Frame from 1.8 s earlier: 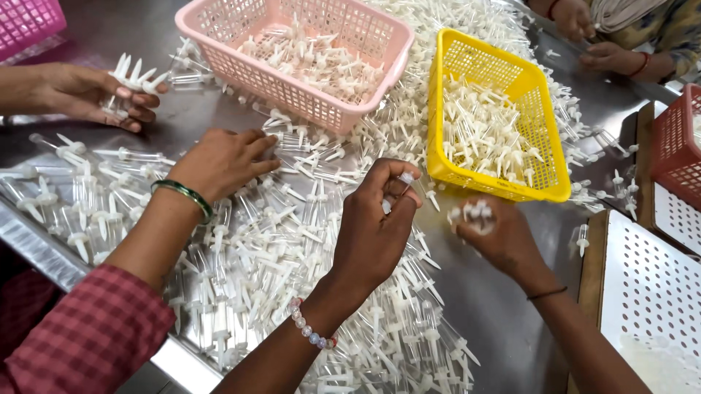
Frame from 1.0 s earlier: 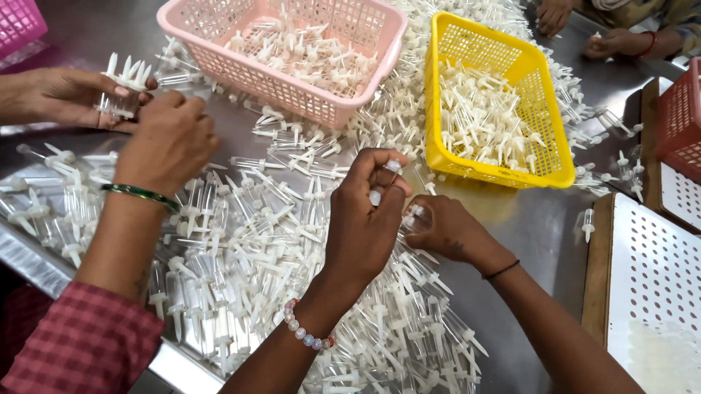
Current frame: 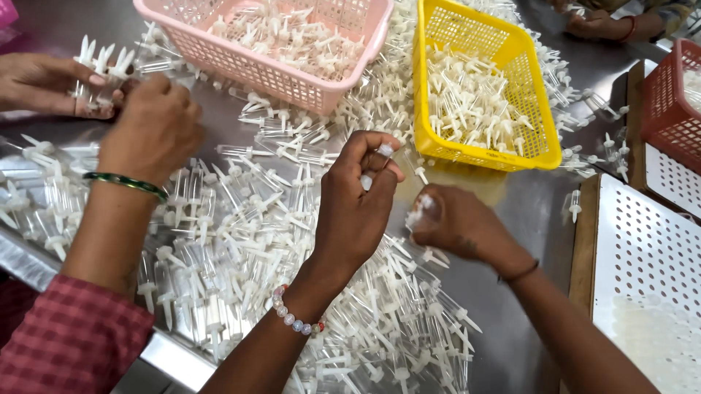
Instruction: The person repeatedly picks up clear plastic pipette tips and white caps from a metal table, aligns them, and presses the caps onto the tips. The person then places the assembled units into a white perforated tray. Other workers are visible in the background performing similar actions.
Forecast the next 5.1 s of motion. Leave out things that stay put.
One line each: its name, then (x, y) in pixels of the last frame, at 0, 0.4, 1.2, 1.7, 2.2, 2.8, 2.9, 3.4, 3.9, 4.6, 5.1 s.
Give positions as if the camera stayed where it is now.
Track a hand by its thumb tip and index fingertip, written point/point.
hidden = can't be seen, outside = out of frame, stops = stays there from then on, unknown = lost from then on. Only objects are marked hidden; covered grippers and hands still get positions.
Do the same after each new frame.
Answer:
bunch of clear pipette tips with white caps: (421, 212) (434, 238) (462, 293) (464, 292) (463, 323) (437, 308) (435, 310) (457, 301) outside (488, 384) outside
small bunch of clear pipette tips with white caps: (376, 166) (440, 233) (441, 246) (457, 260) (445, 253) (432, 244) (433, 243) (440, 245) (422, 239) (432, 241) (428, 242)
left hand: (388, 171)/(393, 149) (429, 240)/(435, 231) (434, 251)/(436, 241) (472, 275)/(453, 261) (433, 311)/(438, 308) (441, 228)/(443, 225) (442, 228)/(447, 220) (445, 230)/(452, 218) (438, 241)/(446, 217) (453, 256)/(447, 239) (444, 220)/(449, 229)
right hand: (411, 245)/(417, 216) (420, 245)/(432, 228) (460, 301)/(462, 279) (460, 301)/(461, 275) (461, 337)/(465, 302) (455, 318)/(437, 281) (456, 316)/(440, 281) (462, 311)/(454, 282) (494, 393)/(487, 370) outside/(486, 368) outside

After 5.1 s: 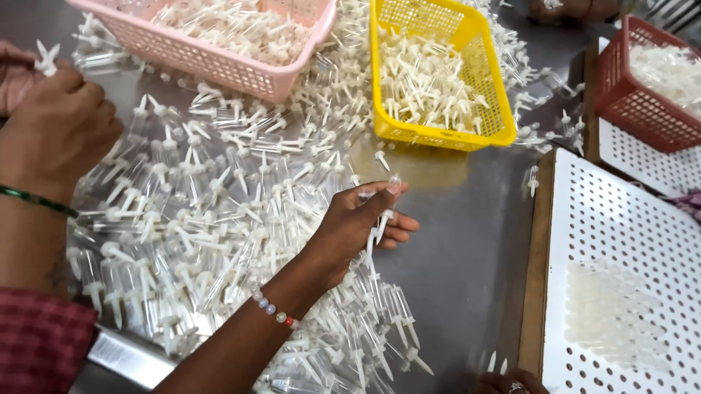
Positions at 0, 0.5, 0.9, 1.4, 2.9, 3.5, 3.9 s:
bunch of clear pipette tips with white caps: (495, 367) (449, 300) (449, 304) (520, 306) (460, 253) (528, 216) (583, 234)
small bunch of clear pipette tips with white caps: (381, 211) (406, 233) (410, 254) (444, 293) (401, 263) (432, 221) (467, 247)
left hand: (392, 187)/(402, 196) (424, 245)/(417, 241) (413, 272)/(410, 259) (473, 330)/(470, 287) (434, 233)/(443, 242) (533, 261)/(498, 164) (569, 268)/(539, 156)
right hand: (481, 383)/(480, 379) (446, 311)/(437, 279) (457, 304)/(435, 276) (493, 310)/(523, 267) (453, 246)/(440, 202) (505, 214)/(496, 133) (566, 223)/(559, 140)

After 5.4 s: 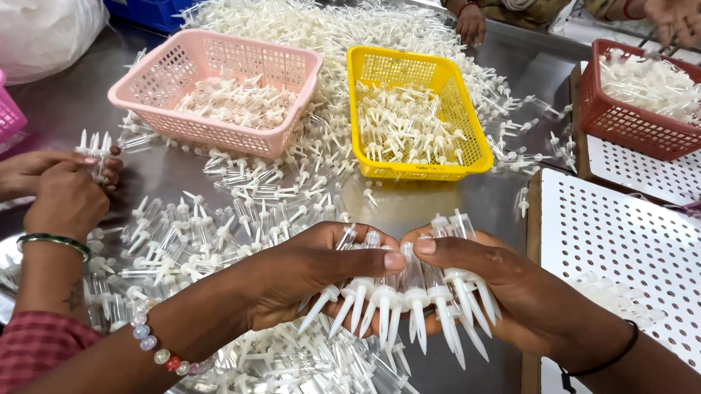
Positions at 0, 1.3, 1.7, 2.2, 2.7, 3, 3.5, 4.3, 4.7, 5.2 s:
bunch of clear pipette tips with white caps: (416, 287) (431, 288) (445, 286) (472, 286) (471, 275) (475, 275) (492, 273) (555, 312) (554, 313) (547, 313)
small bunch of clear pipette tips with white caps: (356, 282) (379, 290) (382, 298) (376, 298) (370, 288) (375, 286) (391, 282) (402, 295) (400, 299) (396, 300)
left hand: (399, 258)/(398, 261) (413, 284)/(409, 252) (408, 289)/(420, 253) (396, 287)/(420, 250) (383, 270)/(404, 232) (387, 267)/(406, 231) (406, 267)/(423, 226) (427, 326)/(444, 232) (428, 334)/(441, 227) (420, 328)/(428, 232)
right hand: (426, 246)/(397, 256) (441, 271)/(420, 244) (445, 272)/(431, 239) (470, 276)/(445, 239) (469, 267)/(447, 221) (471, 271)/(452, 223) (492, 268)/(473, 217) (511, 322)/(532, 268) (509, 327)/(526, 270) (509, 329)/(516, 269)

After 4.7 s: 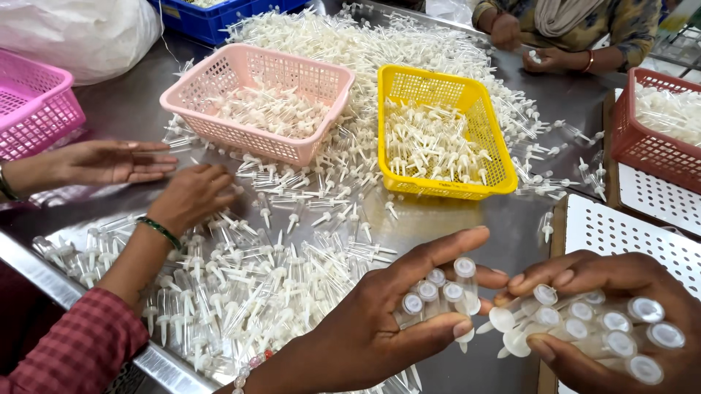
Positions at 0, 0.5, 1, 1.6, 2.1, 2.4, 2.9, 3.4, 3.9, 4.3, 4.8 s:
bunch of clear pipette tips with white caps: (589, 326) (582, 326) (545, 306) (464, 319) (429, 321) (426, 337) (428, 342) (429, 352) (432, 340) (453, 177) hidden
small bunch of clear pipette tips with white caps: (441, 298) (436, 300) (441, 313) (410, 311) (399, 321) (397, 333) (396, 336) (392, 345) (393, 333) (427, 175) hidden
left hand: (468, 332)/(484, 234) (460, 327)/(468, 240) (473, 336)/(471, 257) (439, 322)/(430, 279) (426, 322)/(412, 288) (423, 317)/(420, 301) (428, 350)/(416, 296) (424, 371)/(413, 294) (425, 352)/(412, 292) (454, 152)/(448, 152) (413, 253)/(416, 245)
right hand: (542, 337)/(563, 282) (541, 340)/(552, 282) (518, 319)/(516, 265) (460, 314)/(456, 280) (436, 286)/(414, 286) (430, 300)/(400, 302) (443, 320)/(410, 297) (450, 352)/(425, 303) (444, 346)/(429, 300) (466, 162)/(454, 158) (437, 297)/(441, 297)

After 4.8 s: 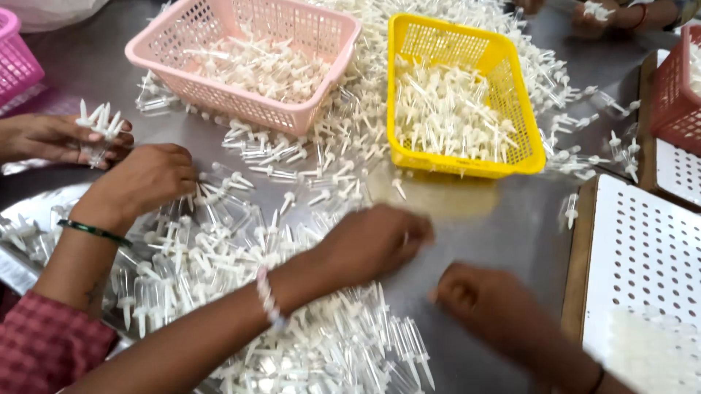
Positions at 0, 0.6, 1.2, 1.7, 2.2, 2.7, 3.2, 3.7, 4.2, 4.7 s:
few clear pipette tips with white caps: hidden (456, 359) (450, 342) (424, 378) (515, 366) outside outside outside hidden hidden
clear pipette tip with white cap: hidden hidden hidden hidden (430, 340) (430, 340) (430, 340) (430, 340) (421, 320) hidden
left hand: (420, 243)/(423, 233) (396, 313)/(381, 295) (405, 319)/(384, 302) (398, 315)/(383, 303) outside outside outside (435, 389)/(432, 380) (362, 359)/(366, 343) outside/(376, 386)
right hand: (443, 289)/(447, 288) (445, 369)/(447, 350) (450, 355)/(454, 346) (408, 390)/(421, 377) (520, 357)/(500, 329) outside outside outside (448, 378)/(427, 356) (447, 392)/(457, 377)

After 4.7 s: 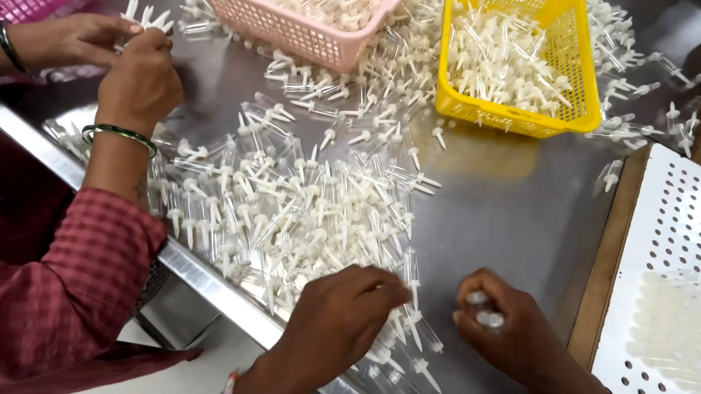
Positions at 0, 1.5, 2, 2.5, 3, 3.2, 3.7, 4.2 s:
bunch of clear pipette tips with white caps: (484, 311) (458, 332) (451, 344) outside (414, 393) outside (430, 367) (480, 349)
pair of clear pipette tips with white caps: hidden (359, 300) (334, 298) (254, 280) (237, 286) (234, 288) (232, 297) (238, 291)
left hand: (386, 308)/(400, 293) (362, 312)/(357, 254) (336, 300)/(343, 269) (253, 279)/(254, 252) (238, 292)/(234, 268) (236, 292)/(231, 269) (230, 300)/(238, 280) (257, 292)/(260, 271)
right hand: (457, 316)/(468, 305) (428, 339)/(433, 333) (434, 365)/(433, 343) outside/(434, 384) outside/(412, 375) outside (415, 365)/(416, 340) (433, 350)/(445, 334)

